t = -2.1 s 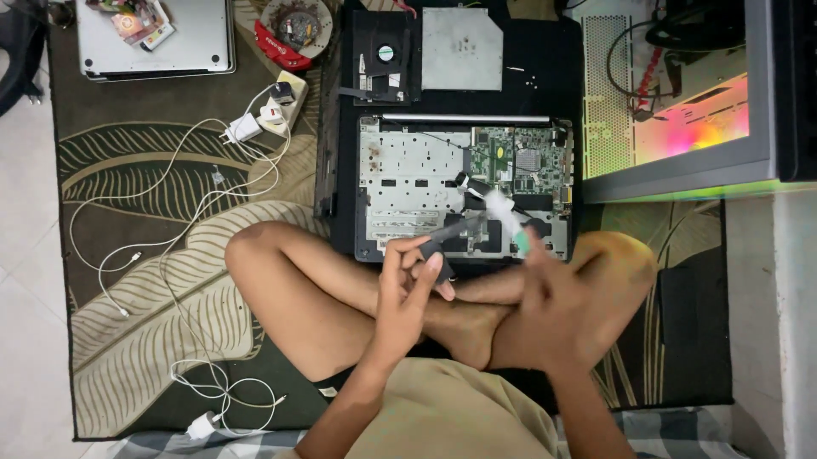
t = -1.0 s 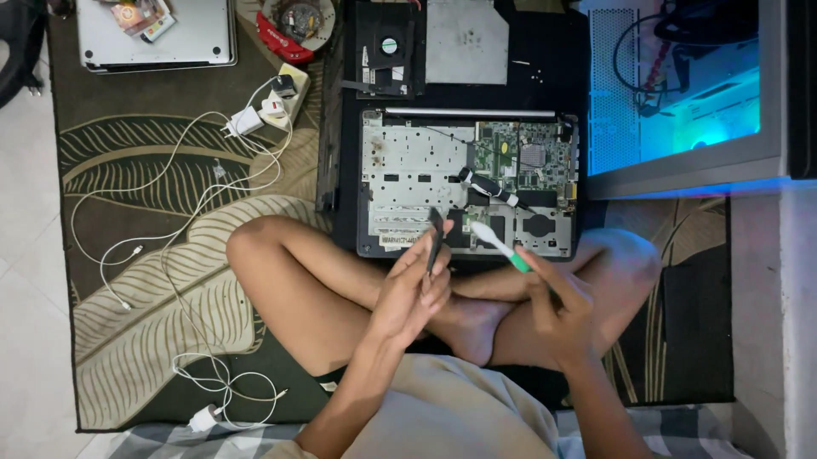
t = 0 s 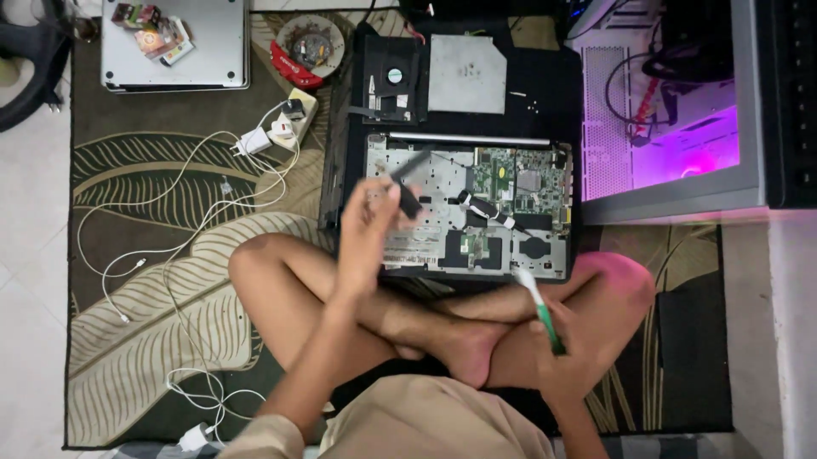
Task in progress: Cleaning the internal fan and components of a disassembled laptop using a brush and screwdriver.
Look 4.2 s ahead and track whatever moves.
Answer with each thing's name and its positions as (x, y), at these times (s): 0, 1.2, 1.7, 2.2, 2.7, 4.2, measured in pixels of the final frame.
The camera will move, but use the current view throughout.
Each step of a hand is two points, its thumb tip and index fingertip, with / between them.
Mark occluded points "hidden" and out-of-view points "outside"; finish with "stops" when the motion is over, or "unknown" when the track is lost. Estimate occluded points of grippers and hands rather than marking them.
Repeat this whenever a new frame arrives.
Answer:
green and white toothbrush: (541, 310) (490, 280) (441, 251) (446, 256) stops
black plastic bracket: (406, 181) (398, 84) stops
black and silver screwdriver: (493, 213) (493, 213) (493, 213) (494, 217) (582, 237) (528, 221)
thin black antenna wire: (449, 157) (449, 157) (449, 157) (449, 157) (446, 151) (378, 161)
right hand: (539, 324)/(545, 306) (504, 289)/(501, 279) (463, 246)/(465, 227) (505, 235)/(511, 219) (559, 245)/(576, 227) (521, 225)/(519, 208)

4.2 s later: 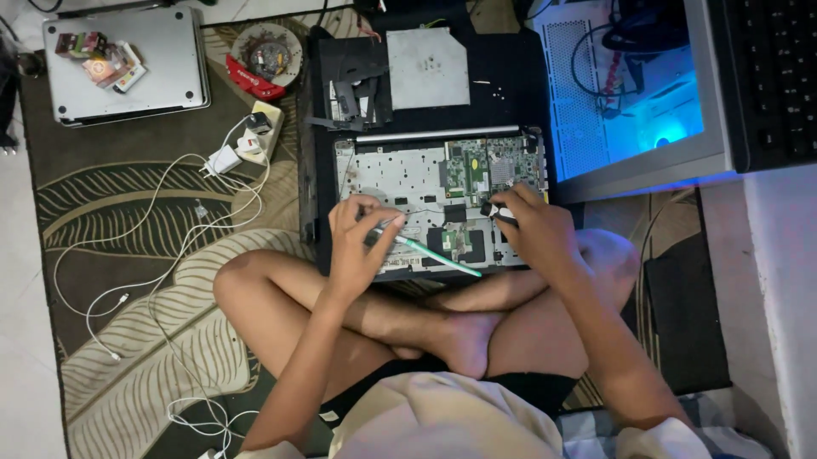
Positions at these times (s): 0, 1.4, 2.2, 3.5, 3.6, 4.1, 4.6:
green and white toothbrush: (431, 254) (431, 254) (424, 248) (509, 252) (485, 276) (483, 285) (477, 296)
black and silver screwdriver: (506, 214) (508, 220) (459, 217) stops
thin black antenna wire: (347, 172) (341, 173) hidden (393, 194) stops
left hand: (403, 220)/(401, 220) (334, 206)/(343, 203) (82, 327)/(108, 261) (431, 259)/(436, 257) (431, 259)/(433, 261) (427, 265)/(432, 252) (431, 265)/(432, 251)
right hand: (500, 217)/(495, 202) (495, 232)/(498, 201) (438, 250)/(453, 240) (516, 283)/(518, 253) (499, 302)/(498, 275) (497, 309)/(491, 282) (494, 316)/(487, 291)

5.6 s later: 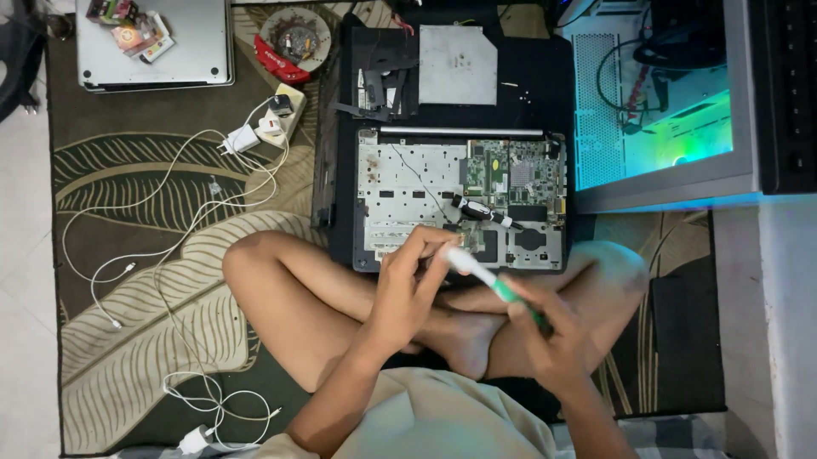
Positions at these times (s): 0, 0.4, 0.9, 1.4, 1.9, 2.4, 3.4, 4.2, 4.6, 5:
green and white toothbrush: (499, 287) (561, 256) (567, 251) (483, 254) (455, 230) stops
black and silver screwdriver: (483, 210) (483, 210) (483, 210) (483, 210) (479, 209) (583, 141) (543, 136) (549, 144) (538, 147) (541, 146)
left hand: (449, 255)/(456, 240) (171, 216)/(173, 220) (221, 219)/(217, 216) (322, 200)/(325, 191) (432, 233)/(436, 216) (427, 225)/(428, 217) (434, 235)/(432, 224) stops
right hand: (512, 311)/(507, 284) (564, 285)/(563, 265) (564, 267)/(565, 253) (489, 270)/(490, 250) (486, 226)/(491, 203) (563, 153)/(634, 120) (525, 145)/(574, 115) (528, 158)/(572, 128) (528, 161)/(561, 132) (526, 161)/(564, 128)

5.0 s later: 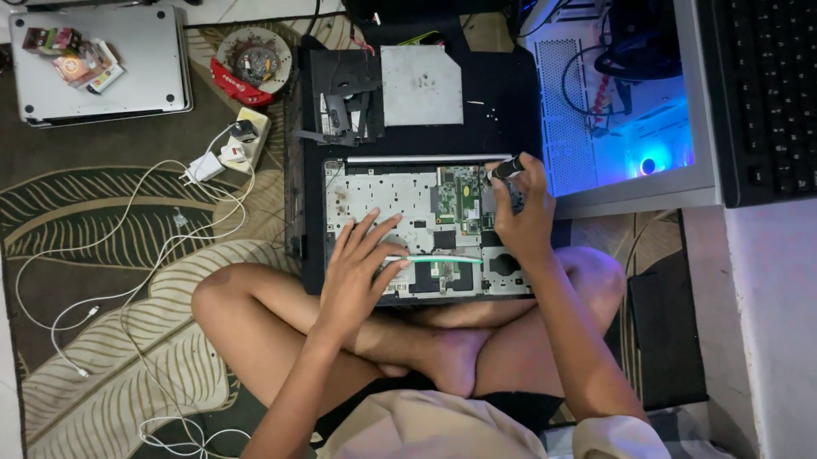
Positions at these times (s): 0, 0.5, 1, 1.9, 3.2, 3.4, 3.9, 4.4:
black and silver screwdriver: (507, 170) (516, 164) (511, 169) (510, 168) (542, 153) (540, 154) (555, 152) (577, 163)
left hand: (409, 261)/(405, 255) (409, 259)/(405, 254) (408, 260)/(406, 255) (407, 258)/(404, 253) (486, 205)/(483, 184) (493, 192)/(491, 184) (500, 125)/(500, 117) (454, 159)/(455, 163)
right hand: (495, 181)/(528, 149) (499, 180)/(542, 148) (490, 183)/(535, 150) (494, 184)/(538, 151) (520, 166)/(582, 132) (520, 167)/(581, 131) (534, 164)/(594, 132) (549, 173)/(625, 149)

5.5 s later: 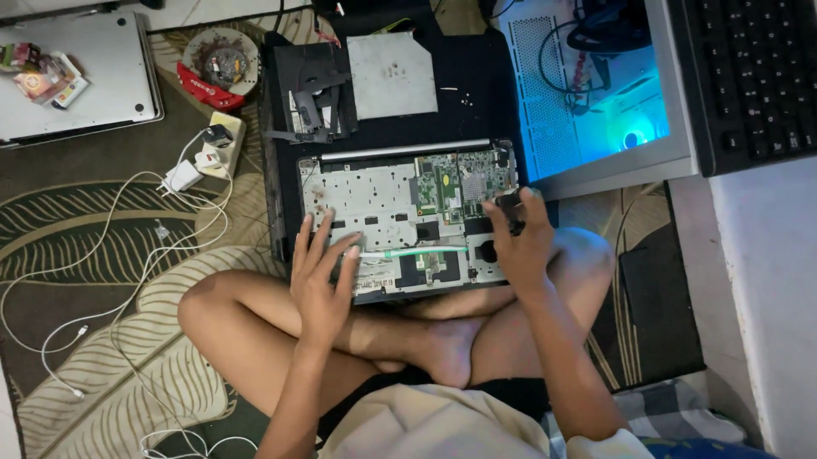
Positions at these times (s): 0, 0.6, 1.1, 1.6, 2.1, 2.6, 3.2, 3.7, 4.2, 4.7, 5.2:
black and silver screwdriver: (508, 204) (509, 194) (505, 203) (504, 202) (504, 196) (501, 202) (507, 198) (505, 195) (510, 189) (515, 189) (569, 195)
left hand: (355, 248)/(361, 235) (355, 246)/(360, 233) (353, 244)/(360, 235) (350, 243)/(360, 234) (347, 245)/(357, 235) (348, 246)/(358, 236) (348, 245)/(358, 237) (347, 245)/(357, 237) (346, 244)/(357, 236) (354, 257)/(359, 231) (450, 254)/(456, 240)
right hand: (489, 208)/(524, 192) (499, 205)/(533, 179) (488, 210)/(518, 190) (490, 210)/(522, 188) (484, 200)/(523, 173) (467, 204)/(514, 181) (483, 212)/(535, 184) (496, 207)/(537, 179) (494, 203)/(532, 168) (501, 204)/(538, 171) (537, 212)/(625, 185)

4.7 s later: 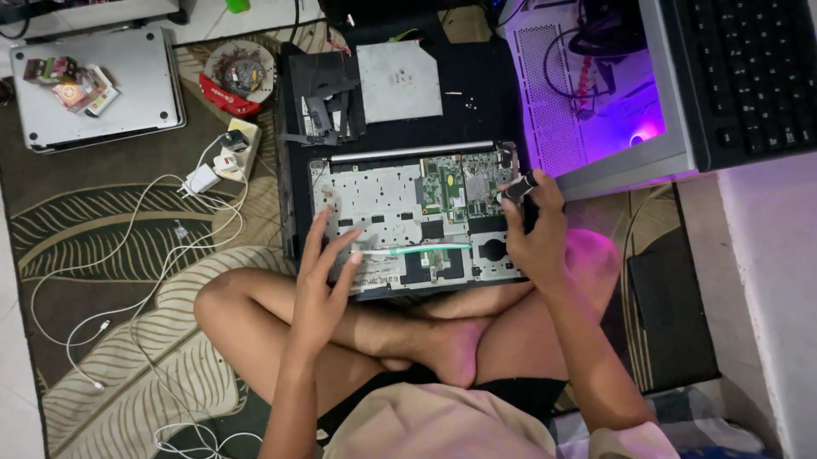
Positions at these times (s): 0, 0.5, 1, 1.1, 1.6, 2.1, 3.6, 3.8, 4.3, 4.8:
black and silver screwdriver: (518, 189) (572, 194) (557, 204) (549, 199) (536, 196) (522, 192) (572, 276) (562, 260) (516, 238) (486, 243)
small silver heatsink plate: (476, 186) (476, 186) (476, 186) (476, 186) (476, 186) (476, 186) (476, 186) (476, 186) (474, 182) (439, 179)
left hand: (358, 254)/(362, 229) (451, 252)/(458, 238) (495, 215)/(499, 193) (498, 220)/(497, 189) (494, 225)/(498, 187) (494, 226)/(498, 196) (491, 122)/(491, 110) (493, 201)/(502, 169) (488, 196)/(485, 180) (455, 178)/(454, 174)
right hand: (505, 205)/(541, 171) (541, 212)/(628, 184) (531, 220)/(598, 196) (523, 213)/(590, 188) (515, 212)/(570, 183) (503, 206)/(542, 171) (553, 294)/(602, 257) (548, 280)/(600, 236) (509, 254)/(537, 213) (466, 251)/(473, 228)

